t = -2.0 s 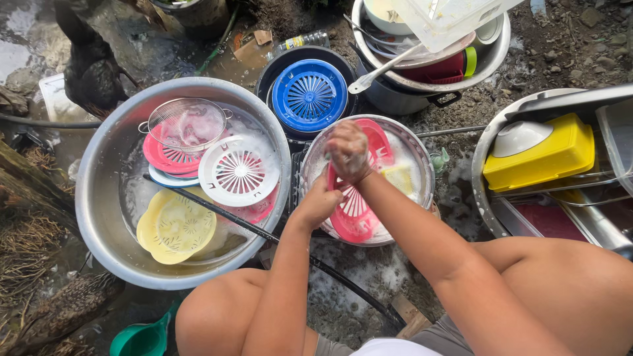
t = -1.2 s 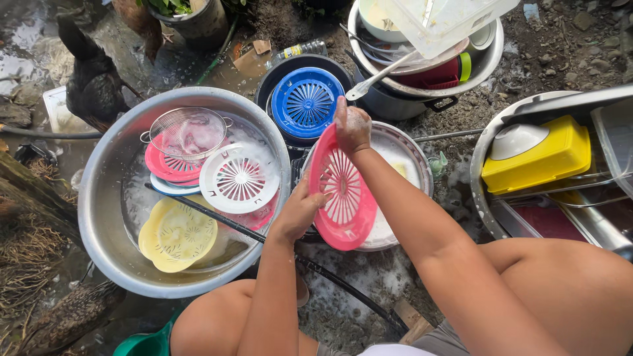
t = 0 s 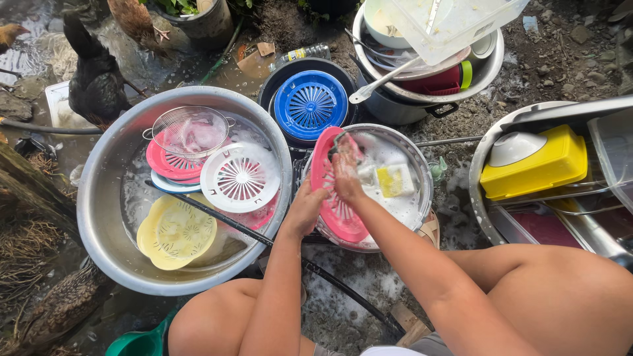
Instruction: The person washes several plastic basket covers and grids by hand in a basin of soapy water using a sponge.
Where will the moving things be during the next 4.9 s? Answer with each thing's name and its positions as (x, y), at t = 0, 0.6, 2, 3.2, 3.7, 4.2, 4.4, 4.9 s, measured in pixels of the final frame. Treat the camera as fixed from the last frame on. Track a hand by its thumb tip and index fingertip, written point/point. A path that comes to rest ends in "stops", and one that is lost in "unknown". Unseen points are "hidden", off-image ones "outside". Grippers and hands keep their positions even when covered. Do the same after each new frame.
pink slotted plastic plate holder: (337, 186) (347, 184) (336, 154) (346, 187) (343, 195) (345, 178) (347, 176) (312, 122)
green scouring pad: (338, 151) hidden (375, 114) (321, 173) (326, 150) (365, 208) (335, 192) (374, 180)
left hand: (328, 192)/(329, 168) (327, 201)/(325, 169) (302, 169)/(306, 156) (298, 164)/(321, 166) (316, 170)/(324, 165) (313, 166)/(324, 160) (321, 172)/(322, 161) (287, 151)/(285, 138)
right hand: (332, 157)/(338, 136) (336, 127)/(338, 138) (384, 84)/(375, 111) (323, 197)/(316, 177) (333, 160)/(326, 145) (359, 216)/(368, 201) (331, 217)/(328, 190) (380, 174)/(377, 171)

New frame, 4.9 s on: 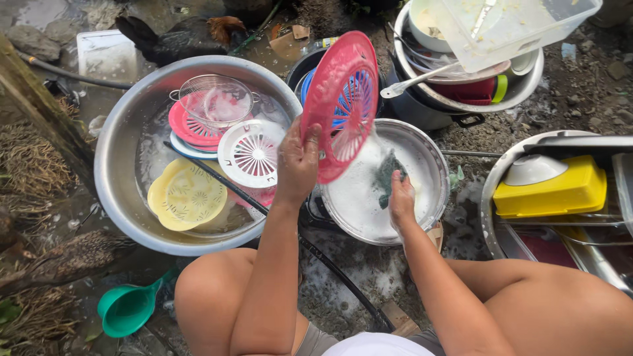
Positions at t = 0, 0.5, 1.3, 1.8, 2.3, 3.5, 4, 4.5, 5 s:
pink slotted plastic plate holder: (342, 107) (264, 153) (269, 150) stops
blue slotted plastic plate holder: (324, 95) (324, 95) (324, 95) (334, 69) (355, 143) (371, 193) (337, 179) (336, 161) (367, 195)
green scouring pad: (389, 178) (365, 183) (369, 214) (354, 204) (385, 172) (380, 112) (365, 155) (368, 141) (370, 123)
left hand: (316, 129)/(316, 116) (289, 151)/(274, 134) (311, 119)/(300, 116) (332, 66)/(329, 67) (338, 137)/(330, 113) (343, 207)/(353, 185) (321, 186)/(318, 159) (330, 173)/(330, 154) (346, 216)/(355, 185)
right hand: (396, 172)/(393, 169) (366, 199)/(366, 177) (375, 228)/(377, 225) (360, 219)/(361, 215) (387, 166)/(385, 159) (378, 107)/(370, 123) (356, 155)/(377, 145) (333, 174)/(335, 150) (383, 118)/(370, 120)

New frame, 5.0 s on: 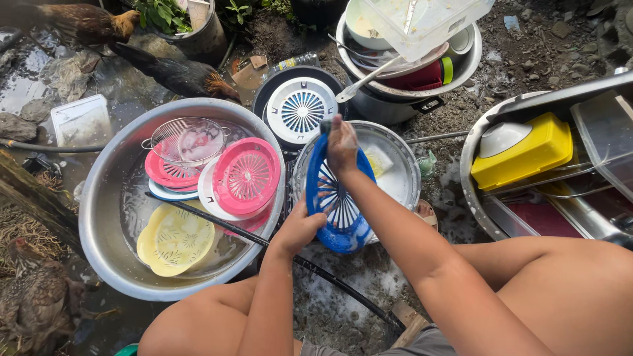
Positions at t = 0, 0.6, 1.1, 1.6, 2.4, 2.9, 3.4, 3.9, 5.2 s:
blue slotted plastic plate holder: (338, 195) (343, 194) (342, 194) (312, 188) (309, 172) (318, 171) (318, 155) (318, 166) (338, 175)
green scouring pad: (327, 127) (294, 154) (315, 123) (341, 166) (313, 193) (302, 197) hidden hidden hidden
left hand: (323, 219)/(325, 188) (313, 202)/(316, 184) (311, 207)/(318, 186) (302, 195)/(297, 166) (280, 176)/(293, 166) (278, 169)/(298, 164) (293, 180)/(290, 159) (316, 187)/(313, 166) (335, 212)/(337, 185)
right hand: (337, 119)/(327, 124) (300, 143)/(306, 150) (319, 110)/(315, 130) (335, 175)/(346, 161) (314, 202)/(311, 177) (310, 216)/(299, 188) (374, 142)/(377, 141) (345, 177)/(351, 163) (336, 125)/(329, 106)

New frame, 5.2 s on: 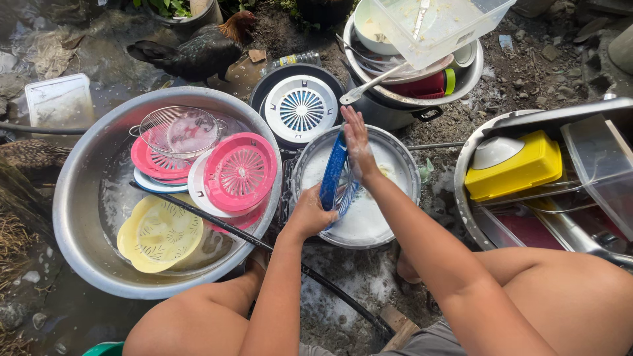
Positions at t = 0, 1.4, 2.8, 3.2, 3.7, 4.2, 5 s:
blue slotted plastic plate holder: (338, 178) (345, 194) (238, 183) stops
white slotted plastic plate holder: (301, 109) (301, 109) (301, 109) (301, 109) (301, 109) (293, 105) (276, 174)
green scouring pad: hidden (331, 155) hidden hidden hidden hidden (362, 205)
left hand: (336, 214)/(339, 188) (349, 189)/(348, 177) (262, 188)/(245, 162) (301, 145)/(291, 148) (295, 147)/(291, 154) (276, 109)/(265, 104) (228, 168)/(201, 161)
right hand: (345, 129)/(338, 109) (331, 129)/(338, 149) (345, 224)/(350, 216) (349, 226)/(349, 213) (344, 223)/(348, 214) (342, 224)/(342, 211) (367, 212)/(363, 196)

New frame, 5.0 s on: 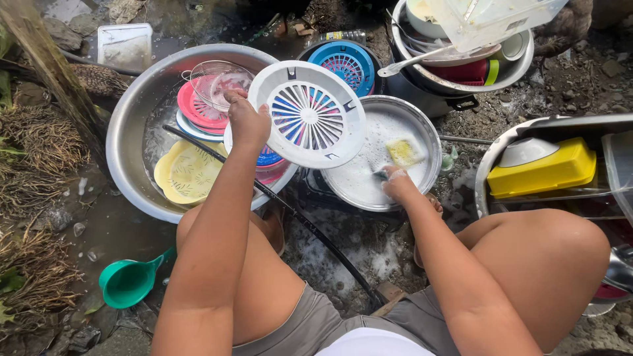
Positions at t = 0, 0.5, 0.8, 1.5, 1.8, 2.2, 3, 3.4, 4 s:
white slotted plastic plate holder: (307, 115) (323, 124) (300, 59) (319, 72) (313, 113) (359, 138) (370, 157) (363, 156) (330, 138)
green scouring pad: (381, 175) (376, 174) (370, 167) (352, 163) (368, 144) (377, 126) (372, 103) (352, 102) (365, 142)
left hand: (264, 105)/(242, 92) (293, 105)/(282, 96) (273, 69)/(252, 57) (293, 86)/(287, 69) (292, 117)/(291, 107) (344, 161)/(345, 146) (347, 183)/(350, 152) (336, 168)/(346, 147) (315, 151)/(312, 114)
right hand: (384, 183)/(383, 167) (378, 176)/(387, 168) (373, 171)/(380, 161) (353, 180)/(352, 168) (370, 148)/(372, 145) (370, 117)/(392, 106) (369, 84)/(362, 85) (348, 83)/(345, 91) (364, 127)/(387, 112)

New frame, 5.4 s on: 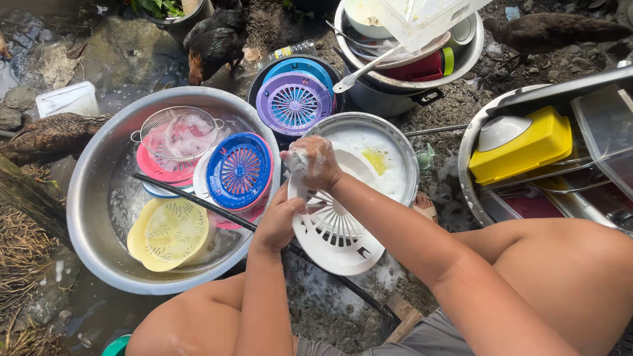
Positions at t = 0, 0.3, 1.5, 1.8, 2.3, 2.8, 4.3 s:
white slotted plastic plate holder: (338, 213) (344, 207) (312, 189) (312, 180) (318, 179) (340, 178) (327, 159)
green scouring pad: (295, 161) (303, 147) (335, 163) (305, 188) (308, 154) (343, 108) (311, 140)
left hand: (306, 206)/(313, 177) (319, 205)/(326, 187) (301, 193)/(301, 177) (293, 180)/(303, 169) (308, 187)/(311, 175) (329, 204)/(326, 176) (299, 171)/(303, 160)
right hand: (288, 157)/(295, 157) (299, 145)/(303, 143) (325, 168)/(334, 157) (298, 192)/(296, 167) (314, 162)/(318, 140) (335, 105)/(337, 92) (300, 168)/(295, 140)

